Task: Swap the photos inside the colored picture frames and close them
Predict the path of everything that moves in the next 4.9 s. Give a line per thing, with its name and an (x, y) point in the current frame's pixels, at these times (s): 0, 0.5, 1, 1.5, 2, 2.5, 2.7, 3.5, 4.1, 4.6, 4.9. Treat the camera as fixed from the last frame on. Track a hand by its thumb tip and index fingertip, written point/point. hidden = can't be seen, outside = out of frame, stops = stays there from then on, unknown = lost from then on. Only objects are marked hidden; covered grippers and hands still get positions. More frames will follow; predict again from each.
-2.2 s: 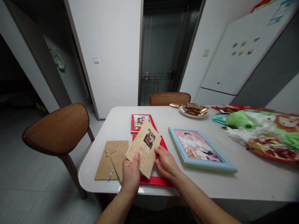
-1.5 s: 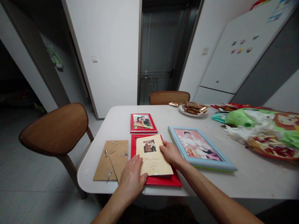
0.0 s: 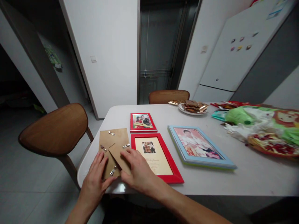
red picture frame (purple portrait): (154, 157) (154, 157) (154, 157) (154, 157) (154, 157) (154, 157) (154, 157) (154, 157) (154, 157) (154, 157) (151, 146)
brown backing board with stand: (114, 152) (152, 156) (151, 154) (151, 154) (151, 155) (151, 155) (151, 155) (151, 155) (151, 155) (151, 155) (150, 145)
left hand: (113, 173)/(109, 156) (152, 175)/(147, 157) (152, 174)/(148, 162) (154, 183)/(146, 164) (153, 185)/(147, 167) (154, 185)/(148, 168) (153, 186)/(148, 170) (153, 186)/(149, 176) (152, 187)/(148, 177) (155, 185)/(150, 172) (149, 167)/(144, 168)
right hand: (122, 172)/(119, 154) (167, 169)/(158, 157) (163, 167)/(157, 158) (161, 152)/(161, 154) (157, 169)/(151, 166) (154, 169)/(148, 166) (146, 153)/(142, 152) (139, 152)/(139, 157) (145, 138)/(146, 140) (151, 134)/(150, 135) (166, 142)/(160, 141)

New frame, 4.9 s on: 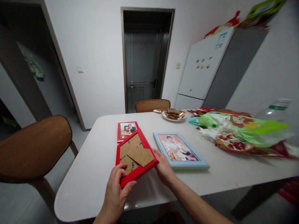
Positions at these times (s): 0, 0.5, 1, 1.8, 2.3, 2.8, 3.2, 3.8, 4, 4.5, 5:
red picture frame (purple portrait): (135, 156) (161, 141) (178, 145) stops
purple wedding photo with beige back: hidden (160, 140) (178, 145) stops
red picture frame (red-dress portrait): (128, 131) (128, 131) (128, 131) (132, 139) (132, 163) (128, 160) (125, 158) (135, 164) stops
photo of couple with red dress: (128, 130) (128, 130) (128, 130) (132, 139) (131, 162) hidden hidden hidden hidden hidden hidden
brown backing board with stand: hidden hidden hidden hidden hidden hidden (125, 158) (134, 163) stops
left hand: (134, 179)/(129, 181) (160, 156)/(143, 139) (171, 160)/(167, 149) (138, 156)/(133, 148) unknown
right hand: (149, 151)/(145, 150) (169, 144)/(165, 137) (190, 142)/(185, 140) (151, 161)/(150, 153) (154, 163)/(153, 156) (135, 154)/(134, 144) (134, 169)/(131, 162) (140, 176)/(135, 169) (135, 178)/(131, 178) (144, 158)/(142, 160) (132, 158)/(131, 158)

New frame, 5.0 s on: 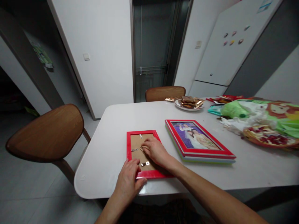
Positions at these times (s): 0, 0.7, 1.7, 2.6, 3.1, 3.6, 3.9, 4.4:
photo of couple with red dress: hidden hidden hidden (146, 150) (122, 148) (125, 156) (126, 156) (122, 143)
brown backing board with stand: (146, 152) (146, 152) (137, 150) (102, 162) stops
left hand: (144, 179)/(143, 172) (144, 179)/(142, 173) (131, 155)/(127, 146) (133, 162)/(129, 149) (116, 152)/(111, 142) (110, 169)/(110, 161) (126, 174)/(127, 158) (122, 152)/(121, 143)
right hand: (144, 147)/(142, 147) (141, 138)/(142, 139) (143, 152)/(140, 145) (160, 145)/(159, 130) (161, 146)/(159, 137) (161, 150)/(159, 145) (140, 153)/(138, 141) (137, 143)/(138, 136)

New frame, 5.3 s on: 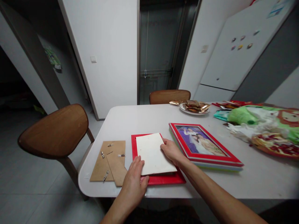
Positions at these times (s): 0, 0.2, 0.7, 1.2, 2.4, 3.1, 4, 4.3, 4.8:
photo of couple with red dress: (154, 154) (154, 154) (152, 156) (149, 160) (151, 159) hidden hidden hidden hidden
brown backing board with stand: (110, 161) (110, 161) (110, 161) (110, 161) (107, 162) (149, 158) stops
left hand: (144, 176)/(144, 161) (144, 176)/(145, 163) (139, 176)/(139, 162) (142, 191)/(134, 163) (105, 182)/(101, 165) (148, 178)/(146, 162) (151, 192)/(147, 175) (151, 191)/(146, 177) (149, 188)/(147, 174)
right hand: (162, 147)/(154, 140) (162, 146)/(156, 141) (158, 148)/(162, 146) (155, 153)/(156, 149) (114, 176)/(112, 156) (164, 172)/(156, 162) (160, 151)/(157, 152) (160, 151)/(157, 152) (154, 169)/(149, 169)

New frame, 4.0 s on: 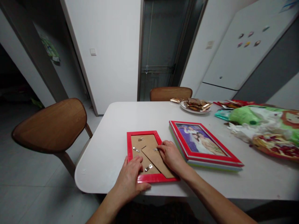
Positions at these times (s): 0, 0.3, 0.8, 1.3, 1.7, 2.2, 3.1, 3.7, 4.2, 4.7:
red picture frame (red-dress portrait): (149, 156) (149, 156) (149, 156) (149, 156) (149, 156) (149, 156) (149, 156) (149, 157) (148, 145) (221, 126)
photo of couple with red dress: hidden hidden hidden hidden hidden hidden hidden hidden (148, 140) (214, 124)
brown backing board with stand: (148, 154) (148, 154) (148, 154) (148, 154) (148, 154) (148, 154) (148, 154) (148, 156) (129, 129) hidden
left hand: (148, 190)/(144, 173) (148, 188)/(144, 175) (146, 186)/(145, 171) (147, 185)/(145, 172) (146, 186)/(143, 175) (145, 186)/(143, 177) (145, 187)/(143, 175) (149, 188)/(145, 173) (149, 160)/(145, 149) (191, 140)/(177, 131)
right hand: (159, 149)/(156, 150) (158, 148)/(156, 150) (152, 167)/(147, 166) (152, 178)/(147, 178) (138, 152)/(135, 151) (135, 154)/(137, 156) (140, 140)/(139, 142) (141, 132)/(144, 134) (154, 146)/(144, 147) (225, 126)/(213, 125)

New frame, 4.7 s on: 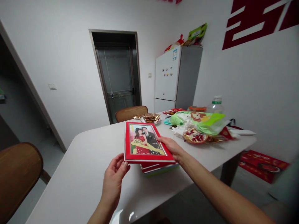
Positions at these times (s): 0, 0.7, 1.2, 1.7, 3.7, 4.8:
red picture frame (purple portrait): (156, 167) (162, 158) (136, 157) (96, 157) stops
red picture frame (red-dress portrait): (146, 142) (152, 149) (128, 148) (108, 148) (108, 148) (121, 200)
photo of couple with red dress: (146, 140) (151, 147) (128, 147) (107, 147) (107, 146) hidden
light blue and green picture frame: (160, 171) (161, 168) (134, 166) (110, 164) stops
left hand: (126, 161)/(122, 154) (151, 167)/(143, 155) unknown
right hand: (154, 138)/(149, 140) (166, 149)/(163, 149) unknown

